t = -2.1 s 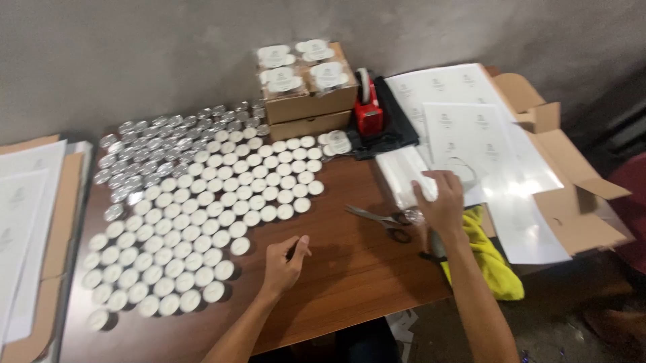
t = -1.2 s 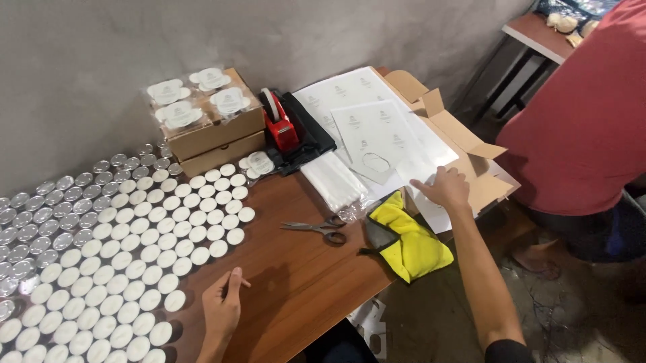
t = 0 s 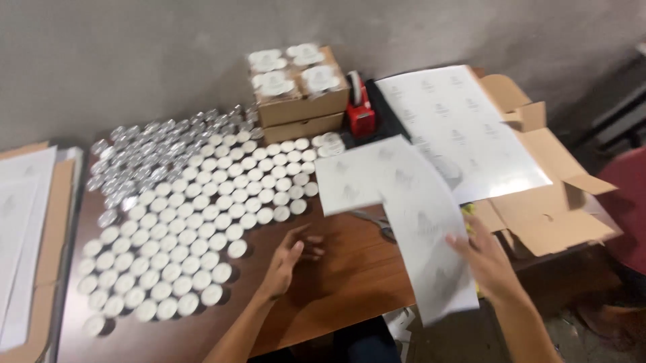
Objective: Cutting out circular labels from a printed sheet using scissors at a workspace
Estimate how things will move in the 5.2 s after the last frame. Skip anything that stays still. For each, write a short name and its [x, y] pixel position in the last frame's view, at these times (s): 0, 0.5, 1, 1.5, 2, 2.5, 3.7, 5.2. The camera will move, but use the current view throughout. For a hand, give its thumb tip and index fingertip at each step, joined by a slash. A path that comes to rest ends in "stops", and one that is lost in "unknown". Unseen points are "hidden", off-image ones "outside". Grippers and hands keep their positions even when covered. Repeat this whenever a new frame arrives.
black-handled scissors: [381, 224] [385, 224] [388, 223] [404, 242] [434, 244] [366, 296] [356, 287] [335, 245]
long printed label sheet: [426, 224] [377, 267] [356, 255] [354, 250] [356, 252] [356, 249] [367, 258] [356, 243]
left hand: [301, 243]/[310, 226] [317, 251]/[310, 242] [297, 245]/[291, 231] [299, 243]/[283, 220] [304, 240]/[301, 225] [302, 240]/[300, 220] [318, 257]/[321, 238] [312, 243]/[305, 230]
right hand: [447, 235]/[450, 217] [422, 303]/[413, 307] [394, 232]/[394, 218] [419, 253]/[427, 247] [448, 262]/[445, 251] [378, 312]/[374, 322] [350, 302]/[360, 305] [322, 254]/[335, 261]

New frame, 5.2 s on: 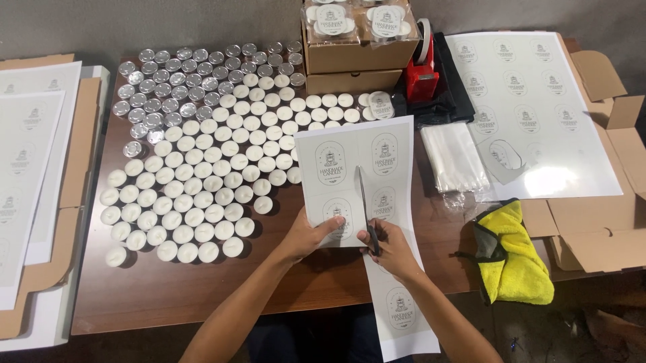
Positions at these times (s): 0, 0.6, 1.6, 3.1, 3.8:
black-handled scissors: [368, 222] [371, 208] [363, 186] [436, 220] [442, 225]
long printed label sheet: [392, 224] [396, 266] [387, 251] [392, 236] [387, 233]
left hand: [347, 218]/[340, 201] [350, 227]/[345, 210] [346, 216]/[341, 194] [332, 201]/[325, 186] [334, 205]/[324, 182]
right hand: [353, 228]/[365, 237] [358, 214]/[369, 226] [350, 186]/[362, 199] [432, 243]/[452, 233] [418, 311]/[428, 304]

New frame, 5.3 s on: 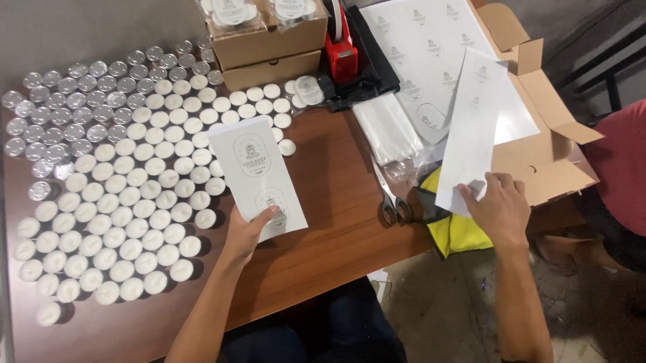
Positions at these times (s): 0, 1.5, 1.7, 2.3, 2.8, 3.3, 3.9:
black-handled scissors: [390, 197] [388, 208] [386, 191] [350, 186] [342, 186] [338, 185] [334, 184]
small grey label piece: [268, 202] [265, 201] [261, 202] [272, 205] [275, 208] stops
left hand: [277, 207]/[268, 183] [267, 207]/[268, 191] [275, 206]/[265, 202] [281, 209]/[277, 207] [284, 215]/[282, 211] [283, 215]/[279, 214] [285, 215]/[276, 217]
right hand: [461, 187]/[488, 179] [401, 218]/[392, 208] [380, 220]/[381, 198] [352, 216]/[352, 186] [345, 213]/[344, 188] [342, 208]/[343, 185] [340, 207]/[341, 183]

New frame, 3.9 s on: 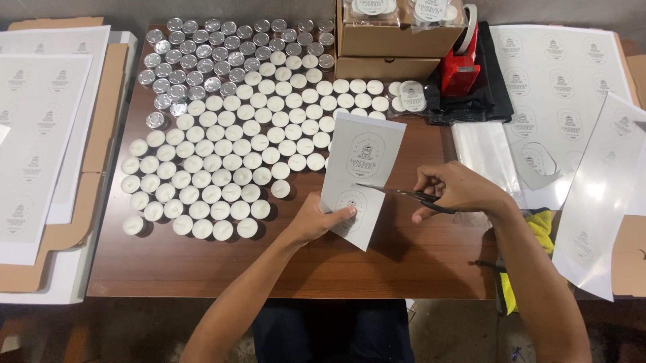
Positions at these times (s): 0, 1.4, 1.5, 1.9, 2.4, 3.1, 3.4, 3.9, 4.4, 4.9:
black-handled scissors: [412, 196] [394, 196] [392, 194] [388, 194] [387, 195] [433, 210] [385, 217] [361, 222] stops
small grey label piece: [353, 207] [360, 218] [358, 217] [359, 218] [359, 217] [359, 217] [328, 177] [331, 179] [330, 180] [335, 183]
left hand: [362, 212]/[350, 211] [365, 216]/[354, 217] [365, 213]/[357, 216] [366, 217]/[357, 219] [366, 216]/[359, 216] [357, 215]/[359, 205] [325, 178]/[322, 170] [344, 188]/[328, 181] [347, 192]/[340, 191] [355, 193]/[346, 193]
right hand: [415, 222]/[421, 197] [396, 220]/[403, 193] [395, 217]/[405, 189] [390, 220]/[403, 184] [388, 217]/[404, 186] [425, 235]/[435, 206] [373, 239]/[383, 215] [336, 234]/[350, 224] [346, 237]/[358, 233] [347, 235]/[360, 230]

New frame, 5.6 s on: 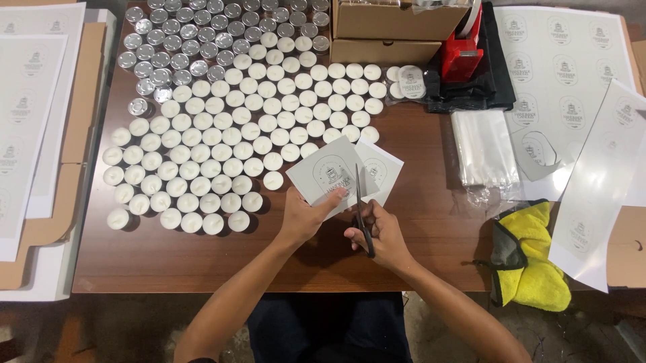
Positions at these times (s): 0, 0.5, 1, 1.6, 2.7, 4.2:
small grey label piece: [330, 177] [330, 178] [330, 181] [331, 184] [336, 188] [307, 178]
left hand: [349, 188]/[340, 185] [351, 191]/[342, 185] [345, 197]/[342, 187] [344, 201]/[343, 187] [345, 207]/[345, 193] [325, 170]/[311, 170]
right hand: [343, 231]/[358, 223] [343, 231]/[359, 222] [344, 234]/[359, 224] [346, 236]/[360, 224] [343, 232]/[360, 221] [356, 245]/[370, 229]

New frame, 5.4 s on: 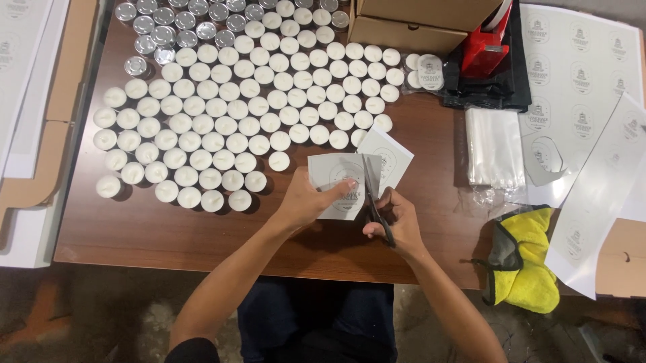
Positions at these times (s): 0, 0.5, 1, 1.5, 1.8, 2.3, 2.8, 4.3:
black-handled scissors: [373, 206] [372, 205] [374, 207] [375, 208] [375, 211] [374, 213] [374, 205] [368, 178]
small grey label piece: [343, 184] [344, 185] [342, 187] [341, 190] [338, 193] [336, 196] [341, 186] [331, 145]
left hand: [357, 185]/[355, 177] [354, 188]/[353, 180] [355, 190]/[352, 179] [353, 195]/[351, 184] [352, 197]/[350, 186] [348, 203]/[345, 195] [351, 189]/[346, 184] [350, 152]/[341, 136]
right hand: [360, 230]/[375, 213] [360, 227]/[376, 214] [362, 234]/[376, 215] [367, 233]/[381, 213] [368, 237]/[380, 215] [364, 242]/[377, 217] [364, 231]/[380, 211] [352, 196]/[371, 182]

